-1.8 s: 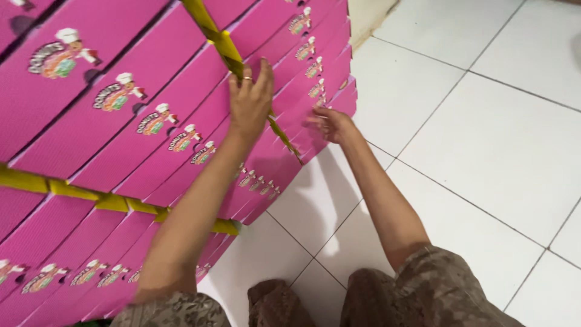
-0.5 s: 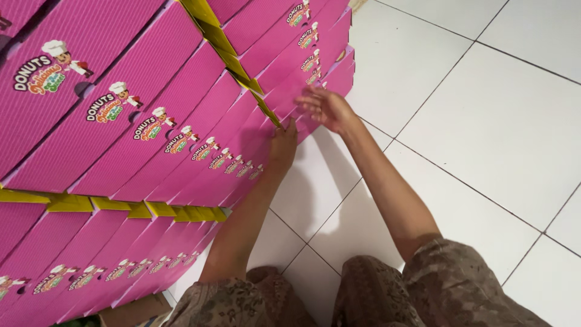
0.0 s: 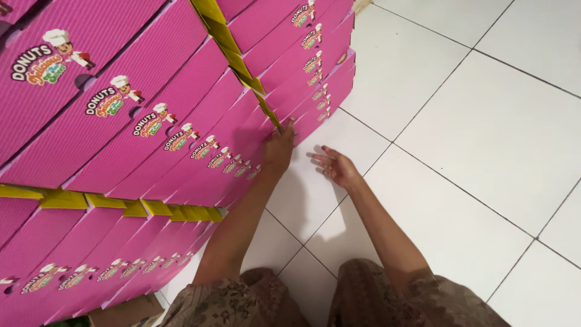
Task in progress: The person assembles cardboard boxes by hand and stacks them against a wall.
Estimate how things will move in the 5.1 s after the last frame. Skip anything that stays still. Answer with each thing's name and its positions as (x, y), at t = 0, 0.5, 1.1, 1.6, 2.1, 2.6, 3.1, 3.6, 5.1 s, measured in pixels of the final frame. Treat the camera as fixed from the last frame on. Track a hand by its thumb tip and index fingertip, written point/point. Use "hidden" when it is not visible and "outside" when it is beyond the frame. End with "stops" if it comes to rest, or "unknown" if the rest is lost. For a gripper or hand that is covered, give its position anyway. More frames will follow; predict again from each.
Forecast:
stack of pink donut boxes: (295, 55) (295, 55) (295, 55) (295, 55) outside outside outside outside outside
stack of pink donut boxes: (91, 259) (91, 259) (91, 259) (91, 259) (91, 259) outside outside (49, 207) (49, 207)
left hand: (284, 145)/(289, 127) (284, 149)/(290, 129) (291, 144)/(289, 123) (305, 130)/(301, 109) outside outside outside outside outside
right hand: (327, 149)/(321, 147) (321, 151)/(316, 147) (311, 129)/(304, 130) (330, 122)/(319, 135) outside outside outside outside outside

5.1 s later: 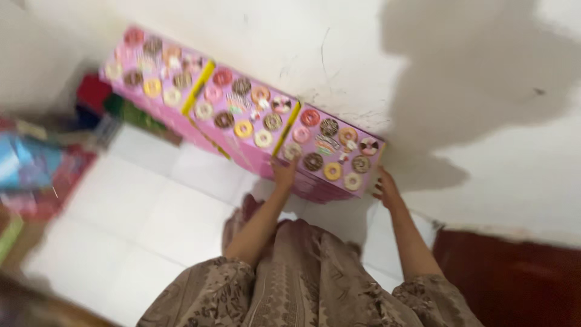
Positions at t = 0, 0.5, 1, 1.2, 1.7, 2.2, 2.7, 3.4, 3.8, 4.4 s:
stack of pink donut boxes: (329, 159) (328, 147) (333, 145) (332, 145) (334, 137) (339, 147) (336, 144) (339, 144) (324, 142) (299, 149)
left hand: (299, 150)/(272, 150) (351, 171)/(322, 182) (354, 170)/(334, 172) (356, 169)/(334, 173) (359, 164)/(335, 166) (367, 171)/(342, 172) (365, 173)/(343, 175) (363, 175)/(339, 174) (329, 161)/(306, 167) (180, 144)/(183, 148)
right hand: (380, 160)/(380, 166) (374, 159)/(365, 167) (369, 160)/(356, 165) (372, 159)/(360, 170) (376, 146)/(365, 162) (381, 152)/(370, 170) (379, 149)/(372, 159) (380, 152)/(371, 165) (366, 146)/(367, 156) (240, 127)/(250, 105)

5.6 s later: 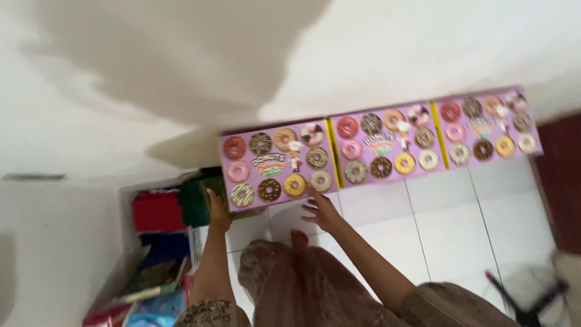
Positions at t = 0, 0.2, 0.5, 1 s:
left hand: (209, 191)/(223, 193) (220, 182)/(238, 184) (224, 175)/(244, 178) (211, 190)/(220, 202)
right hand: (314, 191)/(311, 195) (301, 185)/(296, 187) (296, 179)/(294, 181) (303, 230)/(304, 231)

